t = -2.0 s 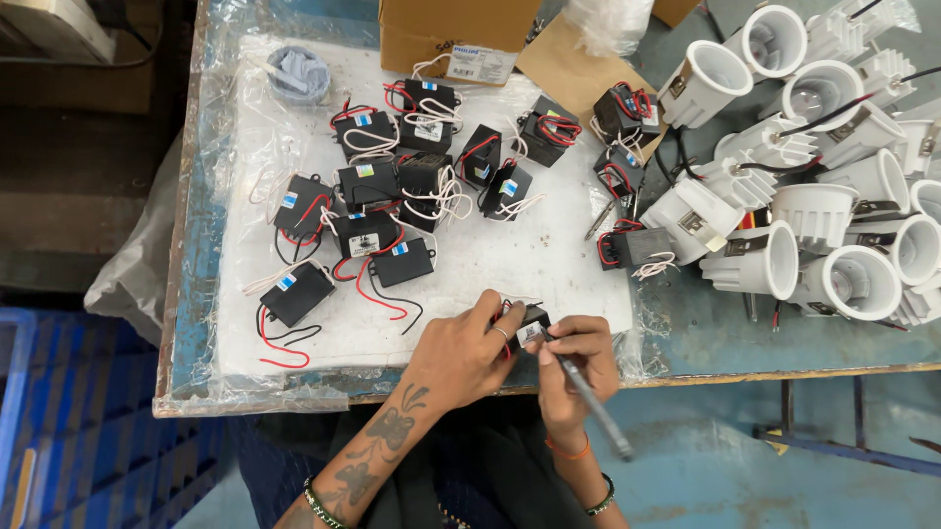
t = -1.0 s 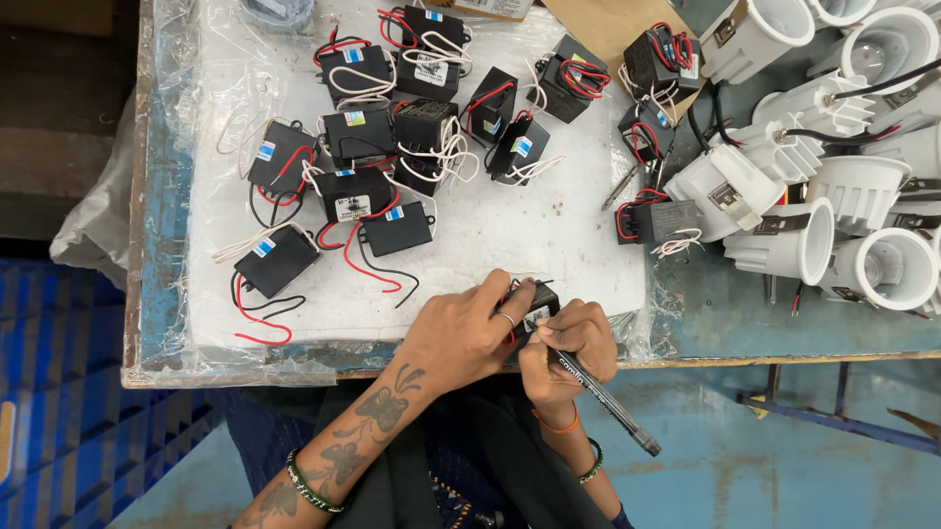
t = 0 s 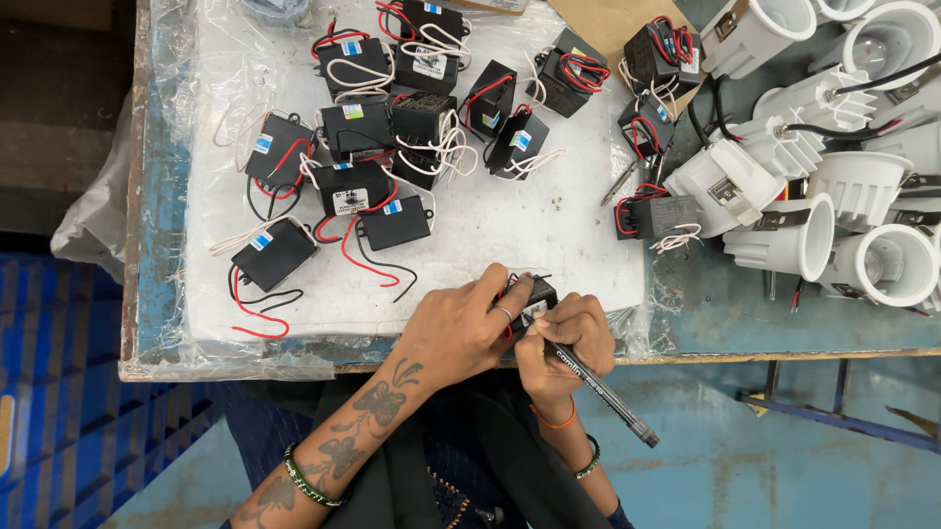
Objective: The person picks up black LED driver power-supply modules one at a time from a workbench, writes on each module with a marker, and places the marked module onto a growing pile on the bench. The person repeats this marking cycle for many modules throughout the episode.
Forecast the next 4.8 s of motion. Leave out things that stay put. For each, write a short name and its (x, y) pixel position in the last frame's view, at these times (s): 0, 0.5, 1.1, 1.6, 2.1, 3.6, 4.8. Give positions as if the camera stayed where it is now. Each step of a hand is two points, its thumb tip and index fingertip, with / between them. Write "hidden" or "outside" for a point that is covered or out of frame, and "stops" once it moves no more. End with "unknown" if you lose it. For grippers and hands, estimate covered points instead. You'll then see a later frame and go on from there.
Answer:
black marker pen: (601, 389) (602, 390) (600, 390) (607, 385) (604, 387) (616, 383) (628, 330)
black LED driver module: (532, 303) (534, 301) (532, 301) (534, 302) (532, 301) (532, 301) (482, 38)
left hand: (505, 327)/(525, 280) (507, 325)/(528, 278) (502, 325)/(525, 278) (501, 326)/(526, 278) (498, 325)/(527, 278) (504, 324)/(525, 276) (481, 71)/(492, 8)
right hand: (539, 323)/(552, 334) (542, 325)/(553, 335) (538, 324)/(553, 335) (546, 324)/(559, 332) (544, 322)/(556, 332) (552, 324)/(565, 332) (585, 289)/(594, 300)

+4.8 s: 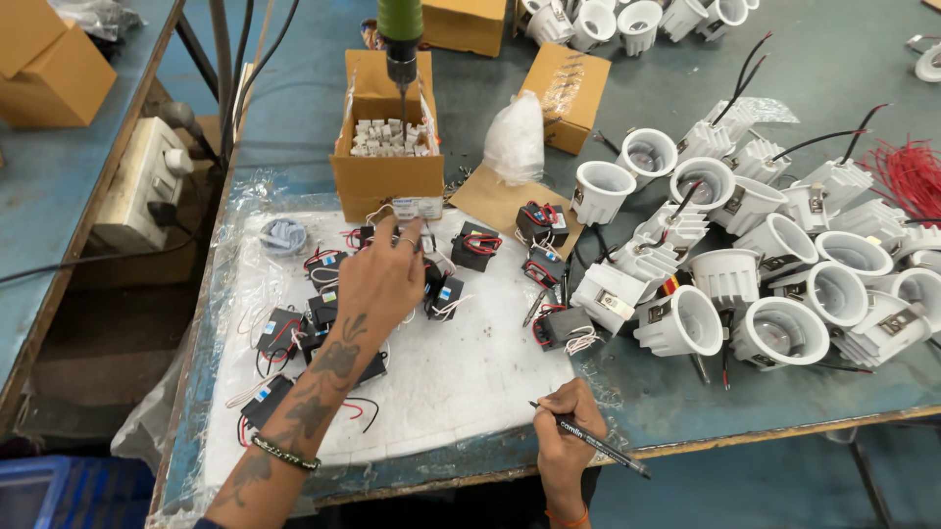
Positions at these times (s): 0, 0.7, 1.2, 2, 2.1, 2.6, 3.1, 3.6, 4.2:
black marker pen: (591, 439) (589, 437) (594, 441) (598, 445) (598, 443) (601, 448) (602, 447) (604, 449) (542, 477)
black LED driver module: (478, 242) (504, 281) (482, 327) (449, 406) (450, 407) (450, 418) (445, 434) stops
black LED driver module: (469, 256) (493, 302) (513, 339) (508, 352) stops
left hand: (417, 257)/(416, 220) (494, 298)/(508, 232) (496, 364)/(491, 291) (468, 425)/(425, 368) (469, 420)/(430, 370) (452, 438)/(436, 426) (448, 473)/(426, 458) (453, 451)/(427, 429) (466, 447)/(442, 435)
right hand: (544, 407)/(552, 415) (544, 402)/(549, 410) (548, 408)/(552, 414) (547, 410)/(551, 415) (546, 410)/(551, 415) (549, 414)/(553, 417) (553, 413)/(556, 416) (556, 413)/(559, 414) (478, 443)/(488, 448)

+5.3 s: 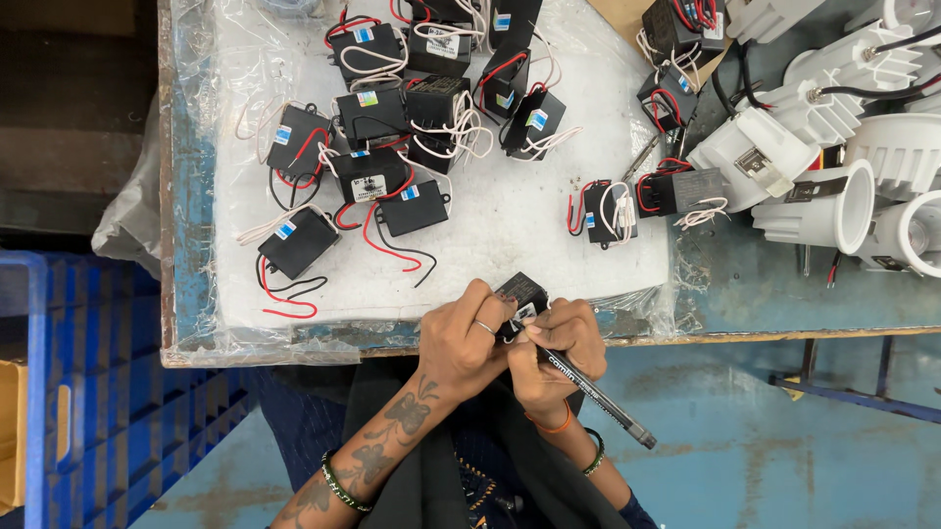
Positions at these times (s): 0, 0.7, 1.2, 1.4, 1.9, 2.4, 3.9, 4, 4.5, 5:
black marker pen: (594, 392) (596, 392) (595, 388) (597, 388) (597, 388) (596, 387) (598, 383) (598, 383) (620, 381) (677, 342)
left hand: (519, 325)/(506, 305) (516, 329)/(506, 303) (516, 326)/(506, 304) (518, 329)/(506, 303) (520, 322)/(505, 308) (517, 319)/(505, 303) (513, 318)/(500, 311) (514, 313)/(500, 310) (523, 316)/(505, 302) (517, 298)/(499, 284)
right hand: (528, 330)/(540, 339) (526, 329)/(540, 338) (528, 327)/(540, 335) (527, 327)/(540, 335) (529, 329)/(543, 336) (530, 326)/(544, 334) (533, 322)/(547, 330) (533, 322)/(547, 331) (555, 326)/(566, 335) (625, 284)/(635, 298)

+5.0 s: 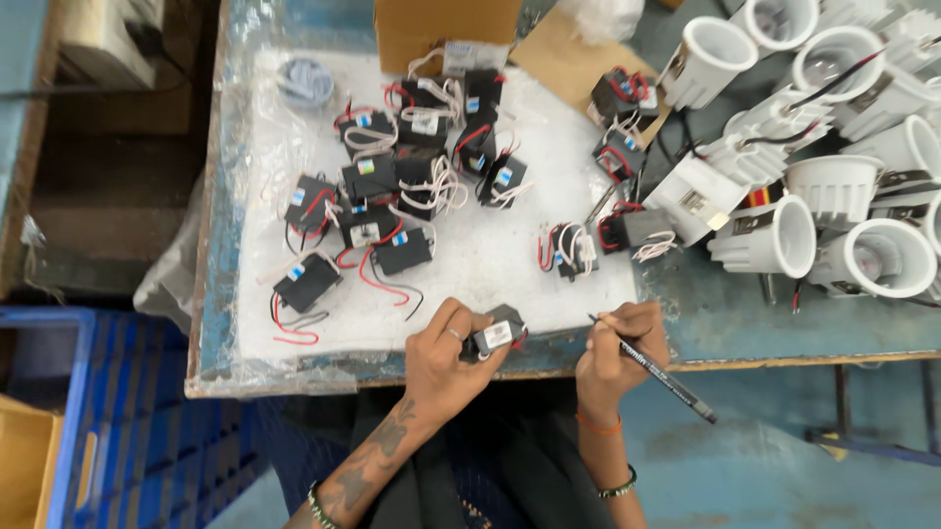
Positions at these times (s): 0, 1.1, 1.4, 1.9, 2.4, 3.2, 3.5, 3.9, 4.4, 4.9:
black marker pen: (657, 372) (629, 366) (632, 366) (636, 369) (641, 365) (573, 385) (577, 408) stops
black LED driver module: (497, 332) (453, 96) stops
black LED driver module: (573, 250) (567, 247) (565, 246) (508, 289) (496, 306) (504, 314) (509, 318) stops
left hand: (504, 335)/(485, 321) (599, 275)/(544, 222) (578, 267)/(553, 207) (494, 314)/(488, 253) (455, 338)/(491, 316) (500, 338)/(500, 305) (502, 344)/(504, 314) (508, 353)/(506, 321) stops
right hand: (605, 319)/(614, 331) (585, 317)/(592, 325) (588, 319)/(593, 326) (589, 322)/(597, 328) (595, 322)/(600, 327) (521, 335)/(528, 338) (521, 347)/(531, 355) (518, 345)/(527, 350) stops

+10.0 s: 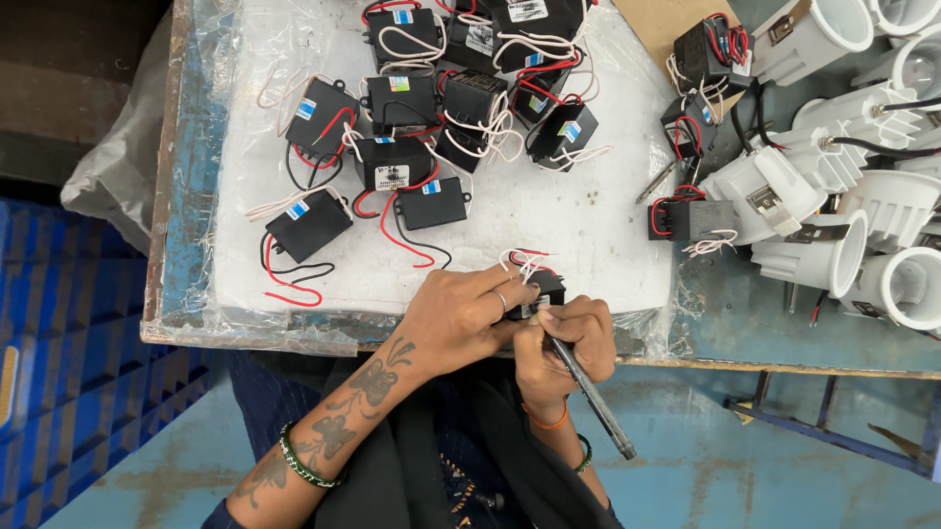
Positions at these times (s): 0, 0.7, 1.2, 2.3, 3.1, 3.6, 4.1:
black marker pen: (590, 394) (588, 394) (625, 388) (632, 345) (631, 357) stops
black LED driver module: (541, 291) (540, 290) (535, 291) (495, 59) hidden hidden hidden
black LED driver module: (563, 132) (563, 132) (563, 132) (563, 132) (563, 132) (564, 140) (578, 190)
left hand: (527, 329)/(529, 293) (524, 326)/(527, 291) (519, 321)/(525, 287) (496, 96)/outside (643, 243)/(667, 174) (558, 163)/(526, 102) (504, 204)/(535, 188)
right hand: (539, 321)/(548, 322) (541, 318)/(551, 324) (575, 318)/(587, 331) (595, 287)/(602, 300) (598, 300)/(604, 305) (591, 298)/(599, 306) (590, 299)/(597, 306)

